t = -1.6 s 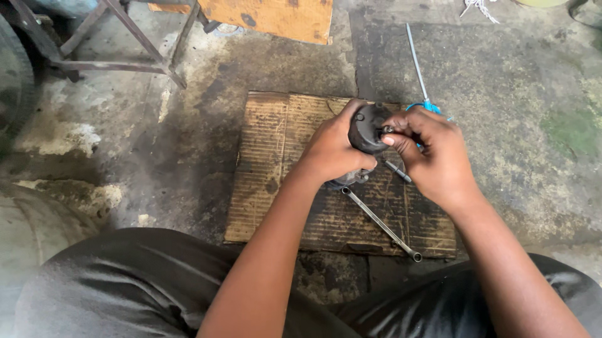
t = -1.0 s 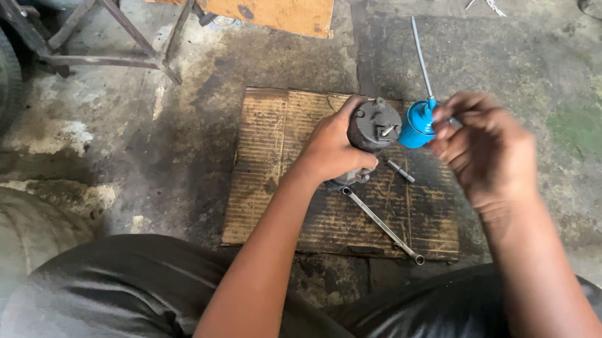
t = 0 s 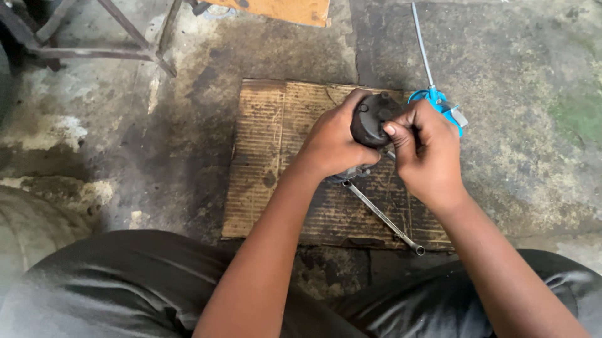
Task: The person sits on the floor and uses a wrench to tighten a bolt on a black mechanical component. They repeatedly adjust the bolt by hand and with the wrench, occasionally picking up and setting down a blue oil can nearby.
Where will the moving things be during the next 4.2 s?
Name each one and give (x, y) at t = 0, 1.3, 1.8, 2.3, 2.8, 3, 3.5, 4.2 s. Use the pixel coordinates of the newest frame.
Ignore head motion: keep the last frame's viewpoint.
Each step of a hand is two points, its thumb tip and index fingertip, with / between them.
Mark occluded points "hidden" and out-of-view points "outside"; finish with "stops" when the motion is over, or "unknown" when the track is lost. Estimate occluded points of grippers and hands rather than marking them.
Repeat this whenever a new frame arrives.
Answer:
black cylindrical starter motor: (369, 133) (368, 129) (361, 128) (351, 124) (351, 120) (344, 119) (347, 117) (351, 118)
left hand: (374, 157)/(377, 101) (375, 153)/(368, 95) (371, 149)/(363, 92) (372, 136)/(348, 90) (370, 135)/(347, 88) (363, 134)/(337, 90) (367, 132)/(341, 85) (372, 130)/(345, 88)
right hand: (390, 125)/(403, 131) (420, 225)/(414, 214) (407, 212)/(408, 205) (416, 231)/(413, 221) (412, 225)/(402, 213) (432, 194)/(433, 185) (426, 208)/(426, 196) (433, 185)/(439, 174)

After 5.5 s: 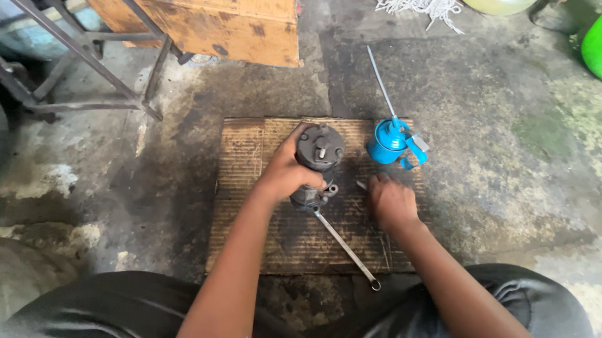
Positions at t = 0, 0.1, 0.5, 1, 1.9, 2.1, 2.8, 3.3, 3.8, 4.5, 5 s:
silver ring wrench: (346, 248) (346, 248) (346, 248) (346, 248) (346, 248) (346, 248) (346, 248) (358, 239) (356, 241) (385, 193) (394, 191)
long steel socket: (367, 188) (369, 171) (383, 151) (358, 145) (343, 142) (340, 141) (334, 134) (328, 129) (328, 128) (330, 135) (332, 137)
left hand: (323, 183)/(319, 126) (320, 184)/(321, 131) (326, 188)/(327, 140) (328, 190)/(329, 137) (360, 150)/(340, 135) (359, 151)/(341, 144) (341, 149)/(335, 142) (336, 144)/(331, 134) (335, 143)/(331, 136) (338, 149)/(332, 140) (337, 151)/(333, 138)
right hand: (372, 190)/(375, 185) (373, 180)/(377, 177) (391, 152)/(386, 146) (354, 158)/(366, 140) (344, 155)/(351, 149) (344, 156)/(352, 154) (362, 171)/(353, 166) (361, 242)/(352, 229) (376, 205)/(375, 201) (378, 174)/(375, 177) (375, 159)/(373, 176)

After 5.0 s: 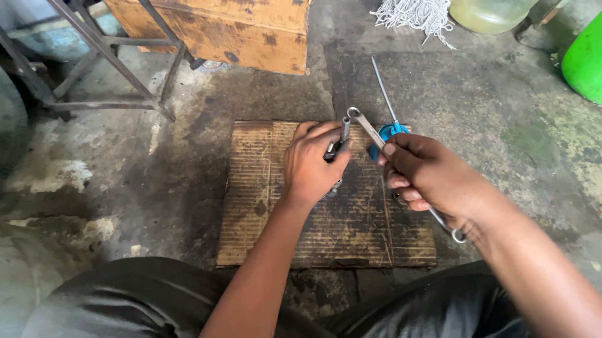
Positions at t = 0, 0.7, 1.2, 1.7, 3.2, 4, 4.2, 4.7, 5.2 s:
black cylindrical starter motor: (332, 158) (334, 160) (338, 157) (334, 151) (371, 208) (353, 184) (353, 182) (354, 183) (358, 185)
silver ring wrench: (404, 173) (421, 164) (414, 156) hidden hidden hidden hidden hidden (469, 206)
long steel socket: (345, 130) (346, 134) (351, 142) (358, 140) (420, 175) (382, 146) (384, 160) (383, 160) (383, 166)
left hand: (348, 144)/(344, 133) (350, 146)/(345, 138) (353, 150)/(349, 141) (354, 162)/(327, 124) (397, 212)/(393, 167) (377, 187)/(354, 146) (377, 188)/(355, 146) (377, 189)/(357, 148) (387, 187)/(358, 146)
right hand: (385, 149)/(382, 165) (389, 139)/(397, 164) (344, 114)/(368, 153) (358, 119)/(377, 152) (439, 153)/(435, 165) (392, 123)/(405, 143) (391, 138)/(406, 156) (386, 135)/(401, 154) (382, 141)/(406, 174)

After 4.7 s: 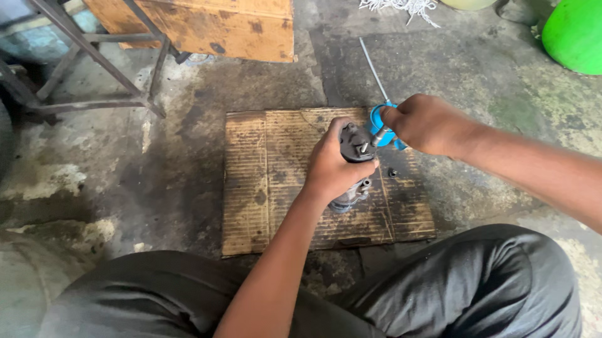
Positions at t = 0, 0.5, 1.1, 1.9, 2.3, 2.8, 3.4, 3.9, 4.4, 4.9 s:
black cylindrical starter motor: (354, 160) (358, 161) (356, 156) (361, 166) (368, 168) (387, 171) (438, 256) (390, 191) (379, 166) (361, 164)
silver ring wrench: hidden (466, 170) (472, 170) (494, 174) (512, 160) (523, 136) (487, 108) (466, 97) (407, 179) (386, 208)
long steel socket: (380, 136) (381, 141) (379, 142) (386, 159) (390, 169) (408, 166) (409, 172) (409, 179) (390, 151) (398, 145)
left hand: (376, 164)/(354, 126) (386, 161)/(356, 123) (386, 138)/(341, 127) (402, 155)/(359, 139) (407, 160)/(373, 143) (412, 166)/(395, 140) (446, 262)/(471, 223) (418, 193)/(399, 164) (398, 162)/(374, 138) (383, 152)/(347, 138)
right hand: (382, 110)/(397, 129) (379, 117)/(403, 148) (371, 112)/(394, 146) (382, 147)/(408, 157) (393, 154)/(410, 154) (417, 149)/(431, 146) (438, 202)/(452, 181) (414, 143)/(422, 135) (392, 150)/(392, 151) (365, 192)/(364, 180)

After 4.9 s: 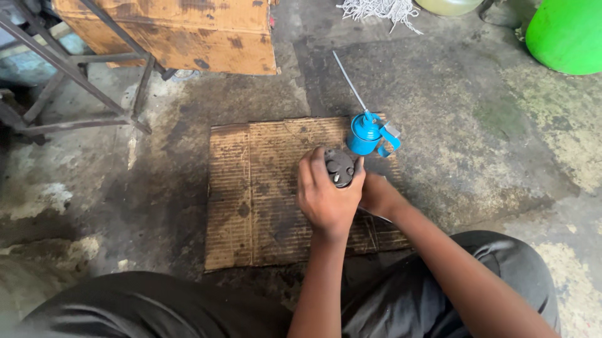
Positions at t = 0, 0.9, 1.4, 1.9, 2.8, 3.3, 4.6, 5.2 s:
black cylindrical starter motor: (339, 172) (319, 187) (313, 175) (337, 171) (340, 172) (340, 173) (343, 170) (344, 182)
long steel socket: (381, 151) (395, 138) (369, 144) (357, 153) (359, 148) (352, 153) (368, 147) (372, 158)
left hand: (361, 159)/(322, 146) (337, 196)/(306, 153) (337, 179)/(294, 142) (357, 184)/(319, 147) (357, 184)/(325, 148) (356, 187)/(324, 148) (357, 186)/(324, 144) (357, 196)/(348, 148)
right hand: (353, 198)/(352, 186) (404, 136)/(408, 133) (379, 143)/(381, 126) (353, 156)/(367, 142) (348, 150)/(358, 149) (348, 159)/(346, 153) (353, 150)/(367, 147) (361, 166)/(365, 162)

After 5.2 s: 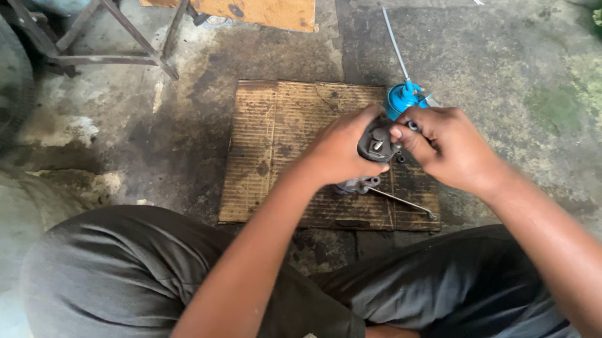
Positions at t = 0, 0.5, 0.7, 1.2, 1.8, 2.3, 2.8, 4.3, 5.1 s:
black cylindrical starter motor: (372, 152) (385, 153) (382, 154) (375, 146) (377, 142) (374, 138) (375, 141) (381, 152) (386, 157)
silver ring wrench: (397, 199) (397, 199) (397, 199) (397, 199) (397, 199) (414, 190) (480, 158) (483, 126) (435, 68)
long steel socket: (407, 129) (404, 131) (403, 133) (399, 136) (402, 133) (401, 129) (400, 134) (400, 134) (419, 161)
left hand: (383, 169)/(382, 117) (390, 176)/(403, 122) (390, 175)/(394, 117) (402, 151)/(391, 115) (403, 149)/(391, 136) (401, 148)/(388, 135) (403, 151)/(388, 138) (402, 151)/(394, 137) (410, 173)/(408, 159)
right hand: (394, 136)/(399, 133) (416, 129)/(409, 126) (422, 129)/(394, 129) (411, 122)/(379, 103) (389, 146)/(387, 127) (392, 166)/(391, 155) (464, 145)/(450, 155) (459, 122)/(463, 127) (430, 140)/(430, 102)

